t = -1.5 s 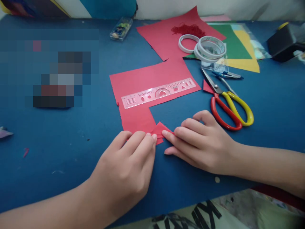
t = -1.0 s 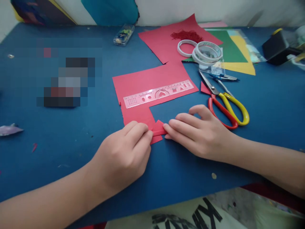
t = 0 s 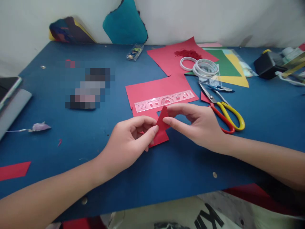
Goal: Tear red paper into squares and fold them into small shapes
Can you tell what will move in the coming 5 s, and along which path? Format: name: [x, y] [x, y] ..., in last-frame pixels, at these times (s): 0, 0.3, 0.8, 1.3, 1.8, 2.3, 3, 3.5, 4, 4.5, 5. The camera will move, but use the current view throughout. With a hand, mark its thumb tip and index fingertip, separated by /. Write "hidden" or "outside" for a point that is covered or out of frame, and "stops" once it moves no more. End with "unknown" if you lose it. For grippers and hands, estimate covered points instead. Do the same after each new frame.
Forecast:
small folded red paper piece: [162, 120] [163, 123] [160, 130] [161, 127] [160, 126] [159, 127] [160, 123] [159, 124] [160, 127] [164, 132] [165, 125]
left hand: [161, 129]/[160, 129] [163, 129]/[164, 133] [160, 128]/[165, 128] [161, 132]/[169, 128] [161, 130]/[166, 131] [159, 132]/[163, 134] [161, 130]/[162, 127] [151, 127]/[159, 127] [156, 127]/[164, 125] [156, 131]/[163, 132] [155, 127]/[165, 128]
right hand: [164, 121]/[163, 111] [164, 126]/[163, 122] [169, 134]/[160, 127] [168, 125]/[164, 124] [165, 126]/[166, 128] [164, 128]/[160, 126] [168, 121]/[166, 121] [168, 127]/[160, 123] [170, 132]/[162, 130] [165, 137]/[164, 132] [170, 127]/[168, 128]

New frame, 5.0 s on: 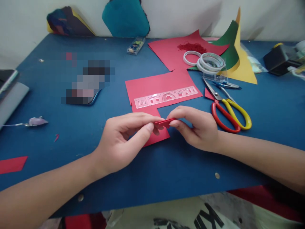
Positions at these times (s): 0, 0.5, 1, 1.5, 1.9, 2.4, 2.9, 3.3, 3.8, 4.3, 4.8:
small folded red paper piece: [164, 122] [166, 126] [164, 123] [164, 123] [162, 128] [163, 128] [163, 122] [162, 123] [160, 123] [163, 122] [162, 122]
left hand: [154, 124]/[165, 125] [161, 127]/[163, 133] [161, 128]/[163, 137] [161, 129]/[166, 141] [162, 124]/[168, 137] [164, 126]/[170, 136] [156, 129]/[161, 128] [156, 129]/[161, 127] [154, 124]/[159, 121] [155, 125]/[160, 123] [156, 124]/[158, 122]
right hand: [170, 124]/[167, 125] [169, 138]/[165, 126] [168, 124]/[164, 126] [169, 123]/[161, 119] [175, 136]/[162, 126] [166, 137]/[160, 124] [166, 125]/[162, 123] [167, 127]/[160, 122] [168, 127]/[156, 121] stops

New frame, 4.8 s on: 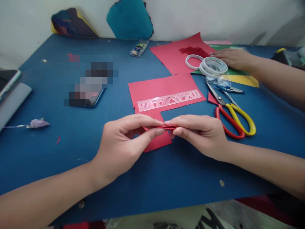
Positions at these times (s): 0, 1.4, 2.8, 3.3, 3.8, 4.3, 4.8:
small folded red paper piece: [168, 127] [168, 127] [168, 132] [168, 137] [167, 124] [171, 128] [169, 128]
left hand: [162, 130]/[163, 128] [159, 130]/[164, 128] [164, 139]/[164, 145] [167, 142]/[163, 156] [162, 127]/[165, 144] [166, 129]/[171, 137] [163, 124]/[168, 136]
right hand: [174, 132]/[162, 127] [173, 134]/[168, 126] [171, 137]/[177, 144] [172, 139]/[175, 150] [192, 99]/[190, 103] [207, 105]/[211, 93] [175, 133]/[164, 126]

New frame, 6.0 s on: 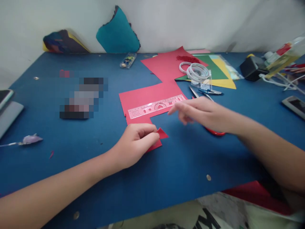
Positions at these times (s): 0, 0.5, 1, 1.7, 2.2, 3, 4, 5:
small folded red paper piece: [161, 134] [156, 129] [154, 126] [153, 120] [154, 122] [157, 125] [164, 138] [163, 139]
small folded red paper piece: hidden [195, 101] [195, 101] [177, 107] [169, 115] [166, 121] [177, 132] [173, 134]
left hand: [158, 135]/[150, 150] [151, 130]/[142, 144] [150, 127]/[146, 142] [152, 122]/[148, 137] [154, 125]/[147, 140] [154, 129]/[152, 143] [147, 156]/[158, 139] [150, 153]/[157, 141]
right hand: [172, 111]/[169, 127] [194, 103]/[201, 107] [196, 105]/[200, 106] [180, 107]/[183, 111] [175, 115]/[172, 115] [172, 122]/[168, 122] [193, 138]/[181, 135] [186, 140]/[175, 140]

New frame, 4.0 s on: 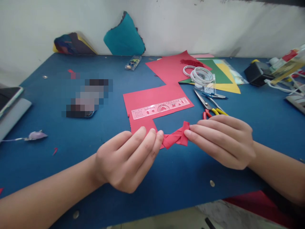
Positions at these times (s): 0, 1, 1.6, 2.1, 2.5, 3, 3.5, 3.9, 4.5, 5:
small folded red paper piece: [168, 140] [167, 140] [167, 142] [161, 135] [160, 136] [160, 132] [160, 134] [169, 144] [170, 150] [162, 135]
small folded red paper piece: [182, 134] [178, 136] [175, 137] [168, 135] [166, 136] [165, 131] [165, 133] [174, 142] [174, 150] [166, 135]
left hand: [151, 157]/[162, 140] [153, 154]/[160, 143] [155, 161]/[160, 149] [157, 133]/[162, 140] [160, 134]/[162, 141] [161, 136]/[164, 136] [160, 136]/[162, 137] [152, 163]/[165, 150] [153, 169]/[173, 157] [162, 141]/[165, 142]
right hand: [198, 141]/[185, 137] [191, 143]/[179, 142] [188, 143]/[177, 140] [171, 134]/[172, 141] [167, 133]/[168, 140] [164, 133]/[164, 134] [164, 134]/[163, 138] [186, 144]/[176, 140] [185, 153]/[171, 151] [168, 138]/[166, 143]

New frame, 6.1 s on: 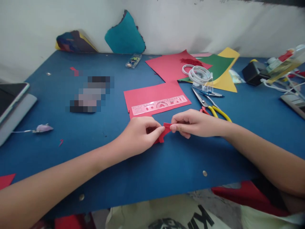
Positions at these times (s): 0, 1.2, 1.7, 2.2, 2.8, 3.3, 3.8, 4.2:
small folded red paper piece: [164, 132] [165, 117] [165, 119] [166, 122] [186, 110] [195, 109] hidden hidden
small folded red paper piece: [168, 127] [169, 114] [169, 117] [169, 120] [190, 107] [199, 105] hidden hidden
scissors with red and yellow handles: [210, 111] [210, 111] [210, 111] [210, 111] [211, 111] [216, 108] [214, 112] [210, 110]
left hand: [166, 127]/[164, 137] [164, 121]/[166, 124] [166, 123]/[167, 125] [170, 125]/[169, 131] [193, 106]/[188, 110] [205, 106]/[202, 109] [206, 105]/[198, 105] [197, 110]/[194, 115]
right hand: [170, 128]/[177, 133] [171, 117]/[175, 125] [169, 118]/[173, 125] [171, 121]/[176, 128] [205, 117]/[227, 119] [212, 115]/[226, 115] [205, 119]/[223, 119] [206, 116]/[221, 121]

